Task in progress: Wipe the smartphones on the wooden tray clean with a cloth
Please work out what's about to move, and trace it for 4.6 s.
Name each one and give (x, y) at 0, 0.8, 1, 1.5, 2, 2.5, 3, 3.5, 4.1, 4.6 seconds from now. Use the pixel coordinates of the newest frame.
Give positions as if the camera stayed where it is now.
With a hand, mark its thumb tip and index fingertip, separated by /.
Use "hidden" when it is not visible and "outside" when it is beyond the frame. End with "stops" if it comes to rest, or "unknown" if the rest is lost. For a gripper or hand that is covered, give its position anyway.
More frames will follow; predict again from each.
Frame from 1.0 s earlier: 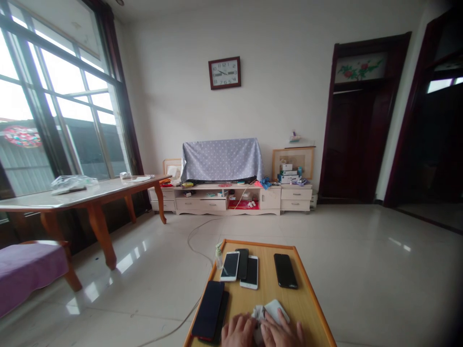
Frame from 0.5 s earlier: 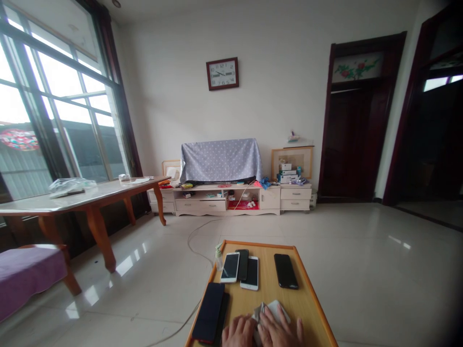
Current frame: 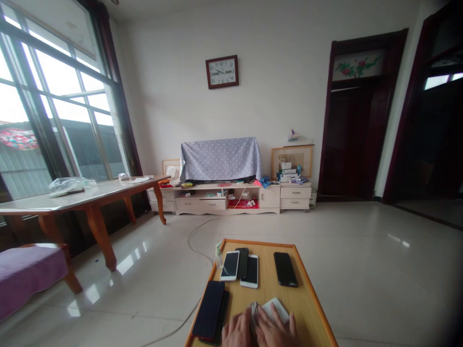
small white wiping cloth: hidden (272, 295) (267, 307) (269, 307) (255, 318) (260, 311) (265, 305) (270, 298) stops
left hand: (250, 336)/(249, 310) outside/(249, 312) (258, 346)/(250, 312) (256, 340)/(252, 315) (250, 339)/(251, 314) (247, 331)/(249, 312) (247, 330)/(247, 310) outside/(249, 311) (247, 329)/(248, 309) (254, 346)/(249, 312)

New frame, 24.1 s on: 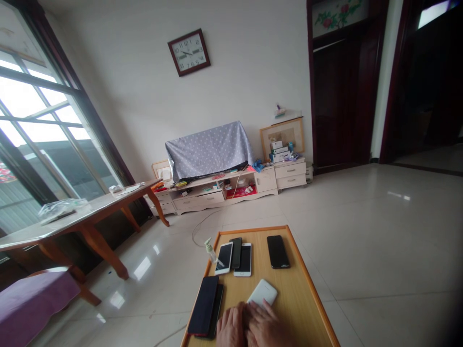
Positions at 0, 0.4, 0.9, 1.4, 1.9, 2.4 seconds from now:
right hand: (246, 330)/(240, 313) (247, 326)/(240, 309) (244, 319)/(239, 303) (252, 322)/(245, 302) (251, 327)/(246, 306) (253, 326)/(252, 305)

